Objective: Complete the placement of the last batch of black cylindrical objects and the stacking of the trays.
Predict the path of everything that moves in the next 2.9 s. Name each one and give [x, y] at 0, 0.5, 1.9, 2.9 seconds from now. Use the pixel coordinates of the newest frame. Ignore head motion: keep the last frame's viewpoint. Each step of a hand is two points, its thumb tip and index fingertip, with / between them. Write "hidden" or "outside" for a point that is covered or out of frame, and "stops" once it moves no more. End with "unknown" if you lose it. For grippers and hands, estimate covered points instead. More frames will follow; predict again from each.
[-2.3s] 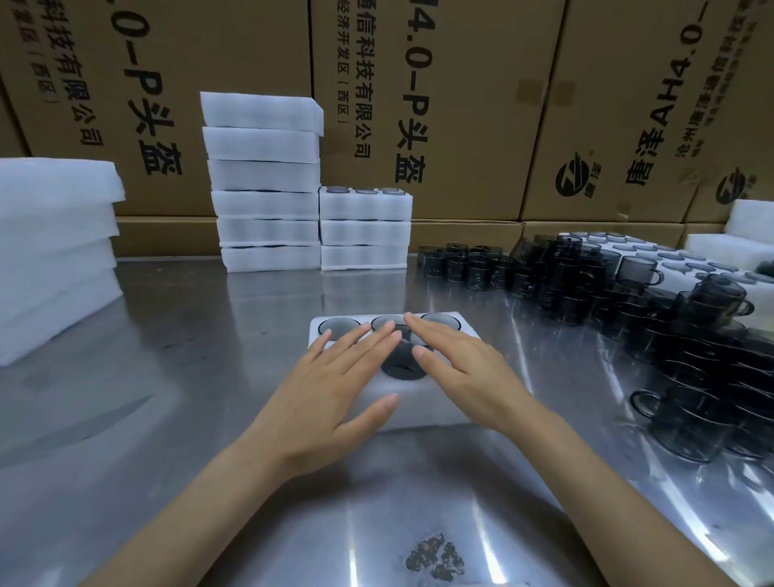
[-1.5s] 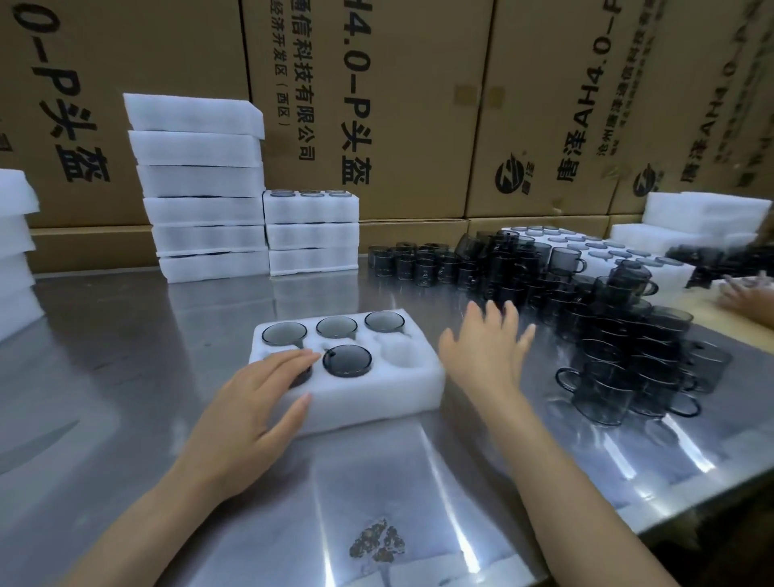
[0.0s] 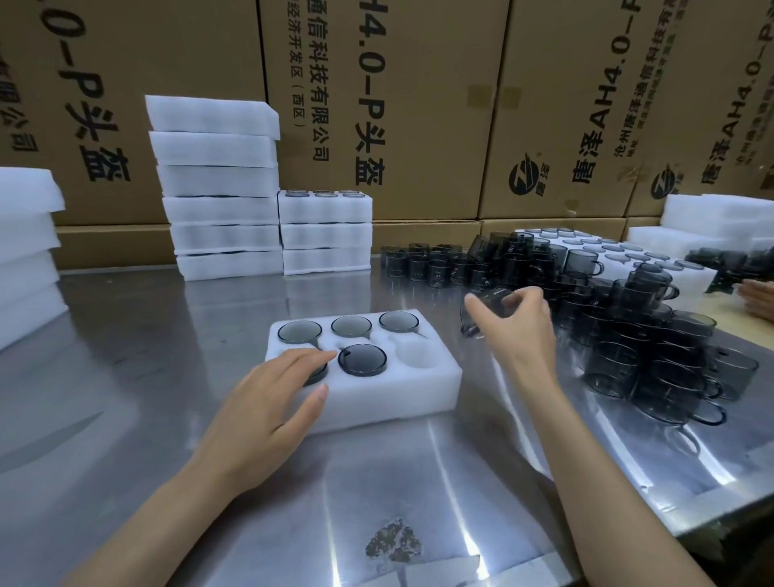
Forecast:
smoky black glass cup: [489, 312] [413, 344] [422, 338] [412, 349]
left hand: [324, 389]/[340, 358] [327, 386]/[342, 355] [347, 387]/[353, 362] [416, 403]/[415, 350]
right hand: [471, 295]/[502, 302] [399, 319]/[402, 310] [386, 333]/[432, 340] [418, 329]/[406, 323]

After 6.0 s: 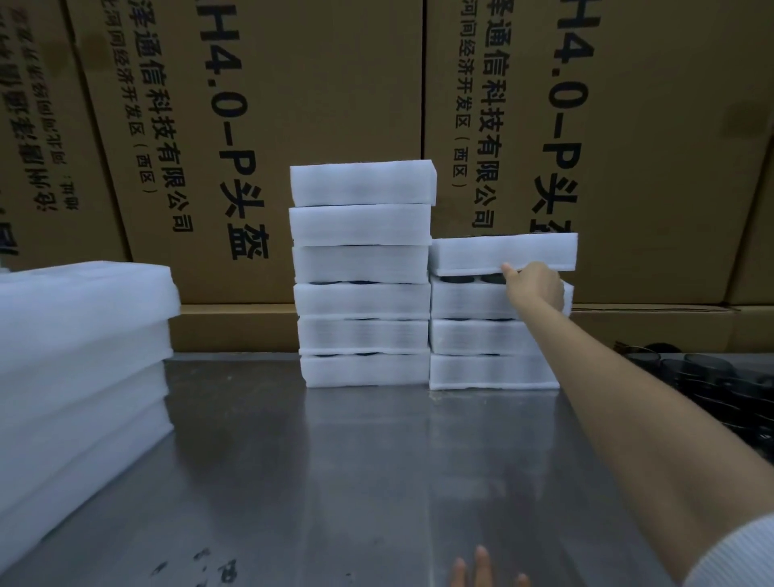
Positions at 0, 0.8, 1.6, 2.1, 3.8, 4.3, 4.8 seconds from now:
white foam tray: [82, 303] [82, 303] outside [88, 286] outside outside outside

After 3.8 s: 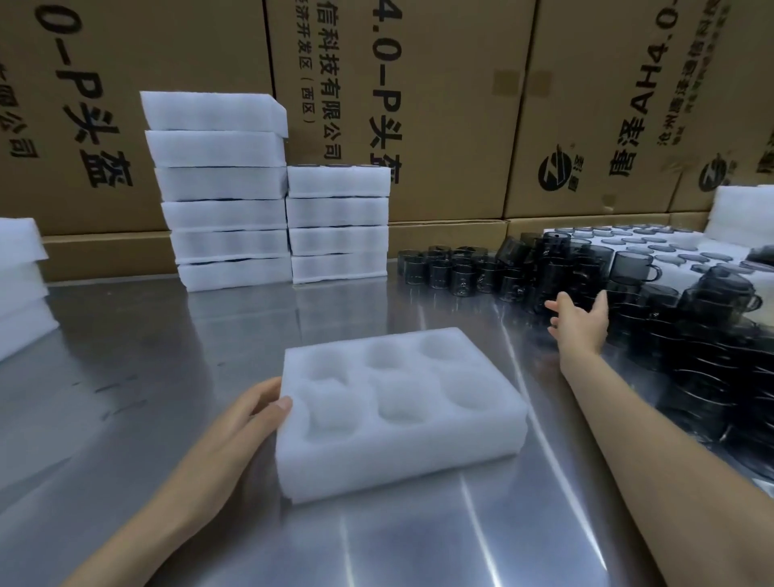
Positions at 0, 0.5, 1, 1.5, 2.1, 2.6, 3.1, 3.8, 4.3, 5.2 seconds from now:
smoky black glass cup: hidden hidden [564, 282] [426, 258] [319, 343] [328, 348] [327, 356] stops
smoky black glass cup: hidden hidden hidden hidden hidden hidden hidden hidden [563, 312] [385, 331]
right hand: [563, 296]/[605, 296] [570, 288]/[592, 287] [575, 289]/[583, 293] [439, 268]/[441, 268] [336, 352]/[341, 360] [342, 363]/[349, 364] [348, 362]/[331, 343] [533, 326]/[547, 310] [532, 315]/[554, 303] [393, 332]/[379, 328]

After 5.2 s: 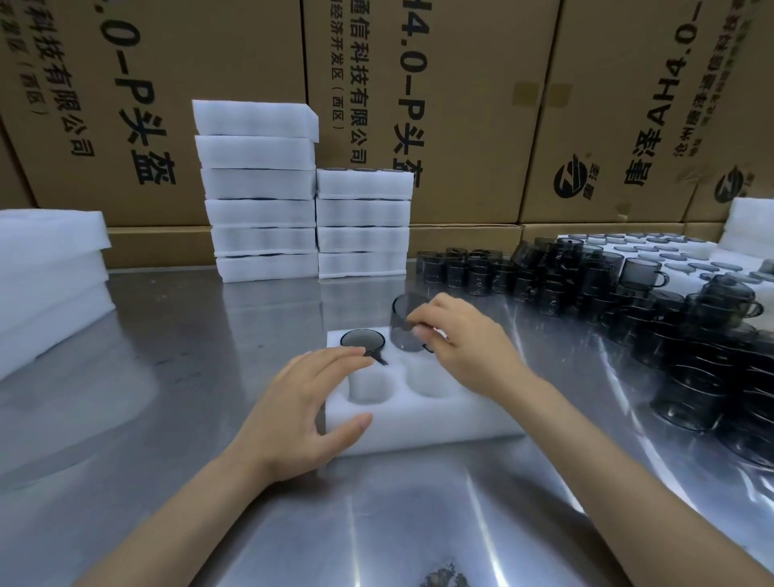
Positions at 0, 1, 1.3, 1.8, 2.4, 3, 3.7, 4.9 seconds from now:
smoky black glass cup: [411, 321] [412, 336] stops
smoky black glass cup: hidden hidden hidden hidden [597, 267] [475, 303] [465, 327] [463, 348]
left hand: [371, 412]/[377, 362] [442, 370]/[427, 315] [433, 367]/[429, 323] [323, 329]/[338, 326] [334, 335]/[338, 324] [343, 338]/[339, 323] [396, 325]/[382, 277] [492, 352]/[495, 316]
right hand: [419, 321]/[407, 318] [422, 336]/[409, 314] [420, 335]/[407, 325] [559, 311]/[567, 296] [562, 274]/[588, 270] [474, 307]/[485, 320] [482, 335]/[469, 293] [518, 275]/[543, 269]

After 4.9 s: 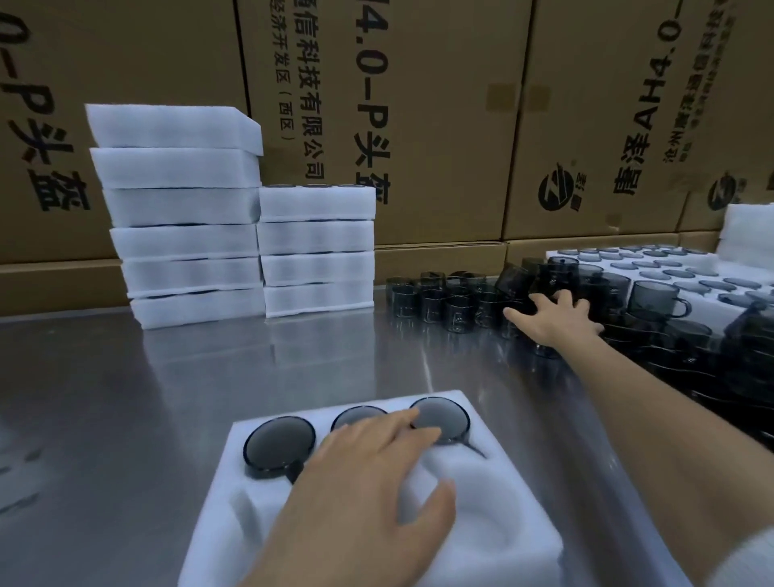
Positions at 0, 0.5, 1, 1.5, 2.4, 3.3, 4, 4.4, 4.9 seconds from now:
bunch of smoky black glass cups: [550, 324] [538, 334] [525, 380] [516, 424] [502, 428] stops
smoky black glass cup: hidden hidden hidden [506, 341] [496, 334] [104, 578] outside outside outside
left hand: [469, 485]/[475, 399] [450, 495]/[462, 404] [448, 470]/[451, 410] [426, 518]/[435, 452] [419, 522]/[428, 440] outside/[170, 431] outside/[169, 565] outside/[186, 531] outside/[168, 554]
right hand: [505, 308]/[534, 298] [494, 316]/[522, 311] [457, 354]/[483, 343] [437, 390]/[457, 376] [491, 334]/[505, 304] [81, 543]/[229, 486] outside/[156, 530] outside/[150, 527] outside/[138, 531]

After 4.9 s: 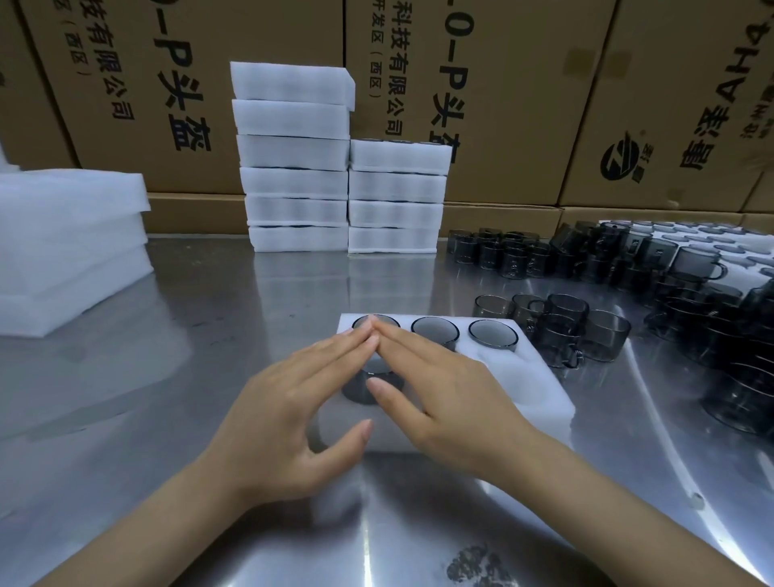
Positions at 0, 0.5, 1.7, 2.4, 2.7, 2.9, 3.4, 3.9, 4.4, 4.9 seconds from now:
smoky black glass cup: [370, 380] [377, 382] [384, 373] stops
smoky black glass cup: hidden [565, 343] [514, 276] [450, 362] [455, 363] [454, 361] [443, 374] stops
smoky black glass cup: hidden hidden hidden [541, 321] [541, 321] [541, 321] [541, 321] [535, 315] [562, 300] [513, 344]
left hand: [370, 415]/[377, 335] [363, 445]/[374, 364] [393, 405]/[376, 396] [388, 408]/[376, 395] [390, 402]/[384, 389] [409, 399]/[410, 352] [442, 437]/[431, 375] [440, 435]/[436, 374] [437, 430]/[440, 381] [440, 427]/[440, 381]
right hand: [369, 377]/[352, 329] [360, 403]/[353, 348] [514, 291]/[508, 287] [446, 380]/[468, 388] [441, 381]/[453, 371] [438, 371]/[435, 320] [439, 383]/[420, 333] [542, 310]/[518, 282] [559, 309]/[561, 309] [487, 314]/[483, 292]

